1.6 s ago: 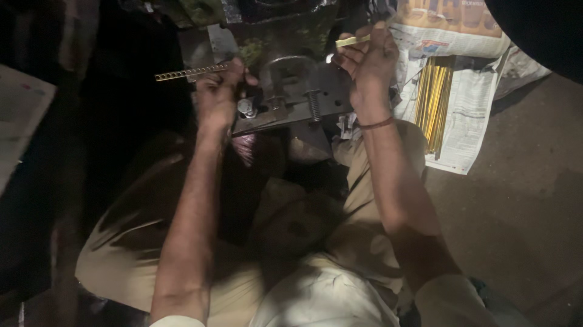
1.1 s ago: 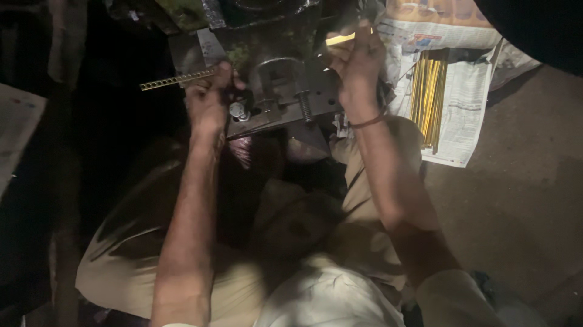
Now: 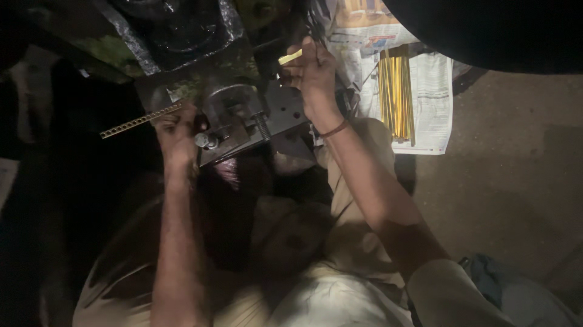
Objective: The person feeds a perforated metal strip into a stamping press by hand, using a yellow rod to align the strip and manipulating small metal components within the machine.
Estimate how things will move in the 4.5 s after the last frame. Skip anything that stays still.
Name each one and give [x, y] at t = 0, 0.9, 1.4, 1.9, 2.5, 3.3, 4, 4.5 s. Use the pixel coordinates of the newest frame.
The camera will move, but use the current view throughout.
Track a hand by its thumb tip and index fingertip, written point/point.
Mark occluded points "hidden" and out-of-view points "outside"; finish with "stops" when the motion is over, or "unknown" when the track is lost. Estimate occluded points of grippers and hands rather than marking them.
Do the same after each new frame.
perforated brass strip: [157, 114] [154, 117] [150, 117] [149, 118] [145, 121] [139, 122] [148, 123] [146, 121]
left hand: [191, 103]/[194, 106] [186, 107]/[192, 113] [180, 111]/[167, 115] [189, 114]/[184, 108] [185, 111]/[185, 108] [187, 102]/[191, 107] [192, 102]/[190, 104] [192, 101]/[200, 107]
right hand: [308, 39]/[293, 51] [308, 40]/[298, 53] [303, 42]/[288, 55] [301, 43]/[288, 55] [298, 45]/[288, 56] [291, 46]/[280, 57] [297, 52]/[294, 58] [291, 53]/[292, 70]

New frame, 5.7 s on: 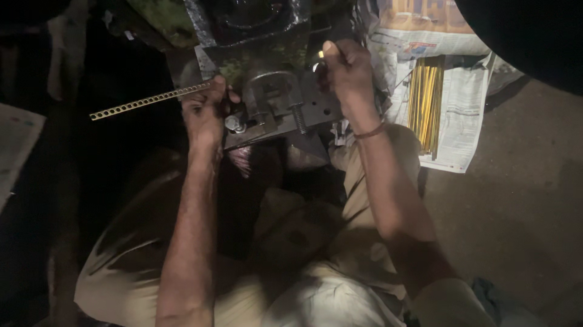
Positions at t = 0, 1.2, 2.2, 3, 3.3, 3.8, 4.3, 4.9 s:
perforated brass strip: [164, 96] [161, 90] [154, 94] [149, 95] [150, 96] [146, 94] [143, 93] [142, 99]
right hand: [325, 45]/[326, 59] [326, 50]/[325, 61] [324, 48]/[322, 57] [321, 53]/[329, 64] [323, 53]/[317, 57] [323, 53]/[319, 61] [320, 59]/[321, 64] [324, 59]/[319, 58]

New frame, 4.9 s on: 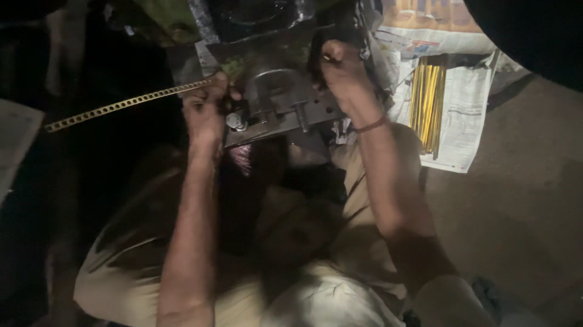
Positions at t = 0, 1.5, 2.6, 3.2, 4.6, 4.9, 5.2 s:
perforated brass strip: [142, 98] [137, 101] [143, 78] [149, 78] [142, 100] stops
plain yellow brass strip: hidden hidden hidden [427, 95] [401, 40] [403, 30] [399, 33]
left hand: [223, 76]/[230, 89] [222, 78]/[228, 85] [190, 81]/[164, 79] [194, 74]/[165, 78] [208, 81]/[220, 94] stops
right hand: [325, 59]/[320, 58] [303, 57]/[306, 58] [437, 108]/[443, 105] [427, 134]/[423, 131] [372, 58]/[372, 47] [379, 54]/[373, 48] [379, 55]/[373, 48]

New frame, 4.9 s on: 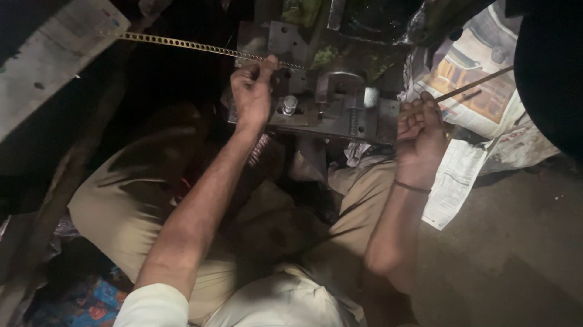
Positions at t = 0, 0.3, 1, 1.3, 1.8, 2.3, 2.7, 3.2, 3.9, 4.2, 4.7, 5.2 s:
perforated brass strip: [206, 47] [205, 46] [209, 48] [212, 48] [211, 116] outside hidden hidden hidden hidden hidden hidden
plain yellow brass strip: [458, 91] [454, 92] [458, 91] [457, 90] [439, 116] [422, 139] [348, 179] [431, 125] [373, 67] [386, 72] [400, 73] [399, 80]
left hand: [273, 58]/[279, 73] [274, 60]/[278, 74] [273, 59]/[276, 68] [252, 57]/[250, 53] [250, 90]/[255, 93] outside [242, 217]/[250, 209] [204, 169]/[212, 172] [186, 131]/[191, 143] [188, 71]/[197, 82] [227, 32]/[234, 53] [238, 34]/[238, 52]
right hand: [429, 102]/[425, 95] [429, 103]/[425, 95] [429, 103]/[426, 97] [430, 102]/[424, 95] [453, 127]/[458, 143] [406, 153]/[407, 147] [302, 185]/[298, 180] [411, 110]/[400, 98] [390, 56]/[377, 56] [399, 61]/[387, 63] [409, 65]/[391, 69] [400, 73]/[389, 75]

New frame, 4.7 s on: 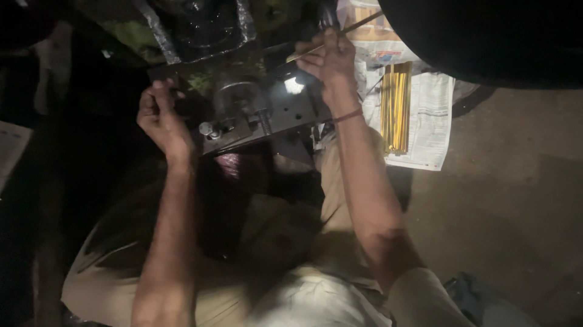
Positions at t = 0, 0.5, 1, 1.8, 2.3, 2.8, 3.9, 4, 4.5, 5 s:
plain yellow brass strip: [328, 41] [331, 48] [333, 48] [336, 46] [338, 46] [339, 48] [339, 44] [340, 43] [337, 39] [342, 39]
left hand: [156, 81]/[172, 95] [166, 79]/[176, 92] [159, 80]/[174, 93] [161, 81]/[176, 91] [159, 80]/[176, 92] [158, 80]/[176, 91] [153, 85]/[164, 83] [157, 85]/[170, 86] stops
right hand: [330, 30]/[319, 41] [328, 41]/[321, 47] [326, 40]/[315, 51] [325, 42]/[324, 48] [323, 43]/[313, 52] [323, 44]/[319, 49] [329, 37]/[317, 47] stops

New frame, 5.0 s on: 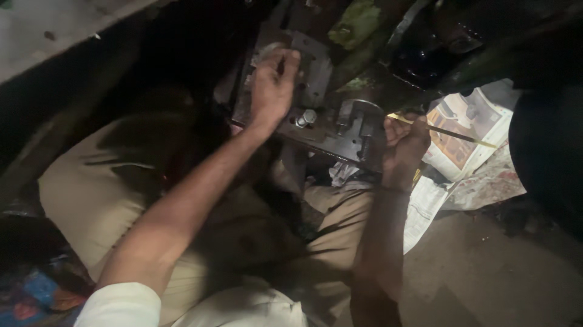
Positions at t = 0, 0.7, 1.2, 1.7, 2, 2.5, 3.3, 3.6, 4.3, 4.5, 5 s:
plain yellow brass strip: [430, 128] [425, 125] [423, 126] [425, 124] [427, 126] [415, 121] [402, 123] stops
left hand: [296, 54]/[297, 61] [293, 54]/[293, 58] [295, 57]/[300, 68] [304, 61]/[300, 65] [328, 84]/[322, 89] [309, 92]/[310, 90] [311, 86]/[302, 82] [305, 87]/[295, 78] [307, 83]/[294, 70] [305, 87]/[297, 86] [307, 85]/[293, 87]
right hand: [425, 119]/[409, 117] [425, 119]/[408, 117] [420, 121]/[406, 116] [421, 119]/[407, 114] [423, 117]/[411, 115] [409, 114]/[401, 112] [416, 119]/[402, 118] [414, 119]/[398, 118] [414, 123]/[404, 122] stops

